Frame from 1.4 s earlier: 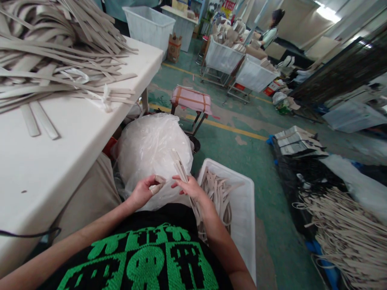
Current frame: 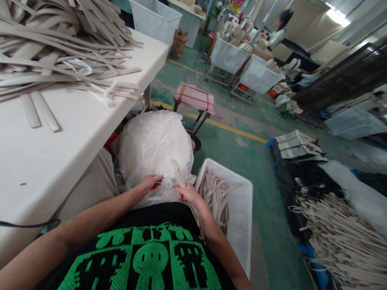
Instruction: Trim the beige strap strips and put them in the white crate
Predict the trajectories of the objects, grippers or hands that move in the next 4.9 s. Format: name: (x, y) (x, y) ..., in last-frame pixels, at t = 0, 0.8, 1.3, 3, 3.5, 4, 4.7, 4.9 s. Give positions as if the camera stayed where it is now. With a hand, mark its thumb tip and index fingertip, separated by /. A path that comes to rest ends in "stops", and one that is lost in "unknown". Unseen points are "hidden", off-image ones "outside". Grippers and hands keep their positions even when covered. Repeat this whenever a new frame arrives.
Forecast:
bunch of beige strap strips: (184, 187) (186, 183) (190, 183) (186, 169) (185, 167) (190, 166) (188, 167) (191, 171)
large translucent white plastic bag: (155, 151) (155, 151) (155, 152) (156, 155) (157, 158) (158, 160) (156, 156) (154, 156)
left hand: (167, 174)/(163, 180) (170, 183)/(167, 188) (167, 191)/(169, 190) unknown
right hand: (176, 189)/(174, 188) (175, 185)/(175, 187) (179, 180)/(177, 185) (186, 175)/(185, 174) (186, 173)/(185, 173) (187, 172)/(186, 172) (190, 174)/(191, 168) (183, 177)/(180, 176)

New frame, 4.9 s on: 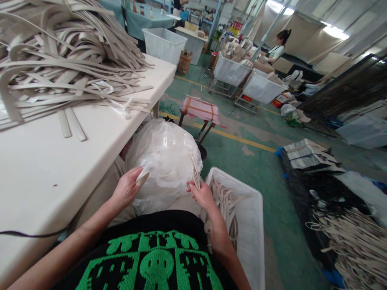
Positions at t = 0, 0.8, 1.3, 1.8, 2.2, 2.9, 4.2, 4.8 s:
bunch of beige strap strips: (197, 179) (181, 174) (183, 182) (180, 180) (182, 180) (179, 190) (172, 200) (176, 199)
left hand: (148, 174)/(150, 174) (149, 184)/(151, 163) (170, 187)/(172, 193) (169, 187)/(166, 188) (174, 191)/(170, 194) unknown
right hand: (190, 184)/(187, 184) (173, 184)/(172, 186) (176, 192)/(176, 197) (169, 188)/(172, 190) (174, 187)/(174, 189) (176, 196)/(169, 199) (171, 211)/(170, 216) (173, 210)/(171, 215)

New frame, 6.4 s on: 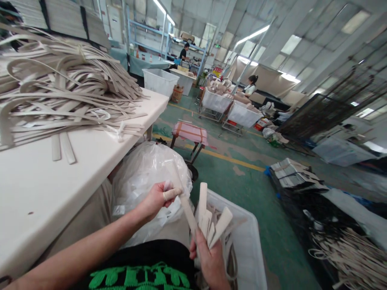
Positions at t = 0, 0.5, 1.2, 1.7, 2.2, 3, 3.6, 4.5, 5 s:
bunch of beige strap strips: (207, 226) (191, 219) (187, 216) (187, 218) (217, 245) (214, 250) (201, 232) (208, 220) (201, 230)
single beige strap strip: (184, 200) (171, 195) (172, 197) (173, 201) (199, 214) (202, 218) (191, 214) (186, 218) (176, 249)
left hand: (183, 190)/(172, 198) (176, 195)/(166, 203) (176, 200)/(166, 207) (177, 204)/(167, 209) (203, 214)/(194, 218) (210, 224)/(197, 232) (197, 206)/(186, 210) (190, 216)/(178, 220) (170, 262)/(160, 268)
right hand: (196, 228)/(191, 248) (184, 220)/(178, 231) (181, 219)/(176, 223) (181, 223)/(176, 232) (203, 242)/(193, 258) (203, 250)/(192, 262) (194, 235)/(188, 246) (198, 218)/(193, 223) (201, 200)/(199, 202)

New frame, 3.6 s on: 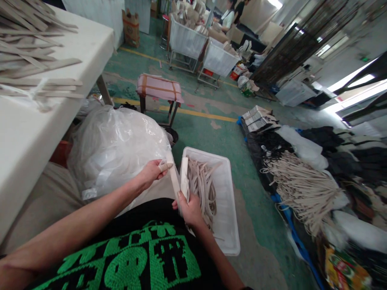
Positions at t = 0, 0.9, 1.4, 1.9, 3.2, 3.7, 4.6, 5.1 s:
bunch of beige strap strips: (185, 184) (190, 174) (186, 182) (180, 165) (197, 164) (189, 160) (219, 180) (184, 170)
single beige strap strip: (174, 173) (167, 179) (165, 203) hidden (152, 185) (170, 195) hidden hidden
left hand: (177, 166)/(168, 172) (171, 176)/(160, 183) (156, 220)/(148, 226) unknown
right hand: (178, 189)/(175, 197) (180, 174)/(177, 179) (183, 158)/(181, 160) (176, 182)/(172, 179) (185, 165)/(181, 162) (178, 163)/(185, 173) (225, 183)/(222, 178) (177, 174)/(168, 180)

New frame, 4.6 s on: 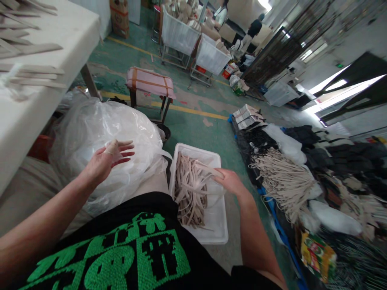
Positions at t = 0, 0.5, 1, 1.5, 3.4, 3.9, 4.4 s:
bunch of beige strap strips: (209, 173) (175, 164) (167, 152) (164, 150) (171, 155) (169, 144) (161, 138)
left hand: (121, 140)/(132, 146) (141, 169)/(145, 187) (145, 190)/(148, 204) (147, 198)/(151, 203) unknown
right hand: (214, 176)/(212, 172) (168, 167)/(159, 174) (157, 147)/(154, 152) (154, 146)/(155, 154) (160, 152)/(160, 153) (155, 142)/(154, 141) (146, 141)/(145, 140)

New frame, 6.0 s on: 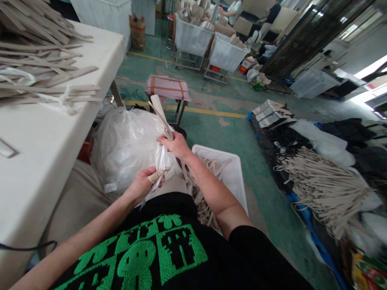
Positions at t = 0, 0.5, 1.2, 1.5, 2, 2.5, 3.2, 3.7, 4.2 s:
bunch of beige strap strips: (169, 135) (173, 130) (178, 150) (177, 169) (166, 177) (169, 175) (181, 180) (184, 180) (196, 183)
left hand: (167, 173)/(166, 175) (171, 190)/(165, 194) (127, 145)/(125, 154) (111, 130)/(111, 135) (138, 150)/(139, 153) (143, 158)/(141, 161) (161, 163)/(161, 166) (170, 164)/(172, 169) (188, 166)/(187, 170)
right hand: (156, 140)/(158, 142) (160, 133)/(161, 135) (168, 149)/(163, 160) (164, 173)/(161, 187) (157, 183)/(158, 194) (157, 184)/(160, 197) (168, 181)/(165, 192) (172, 182)/(167, 190) (184, 182)/(176, 190)

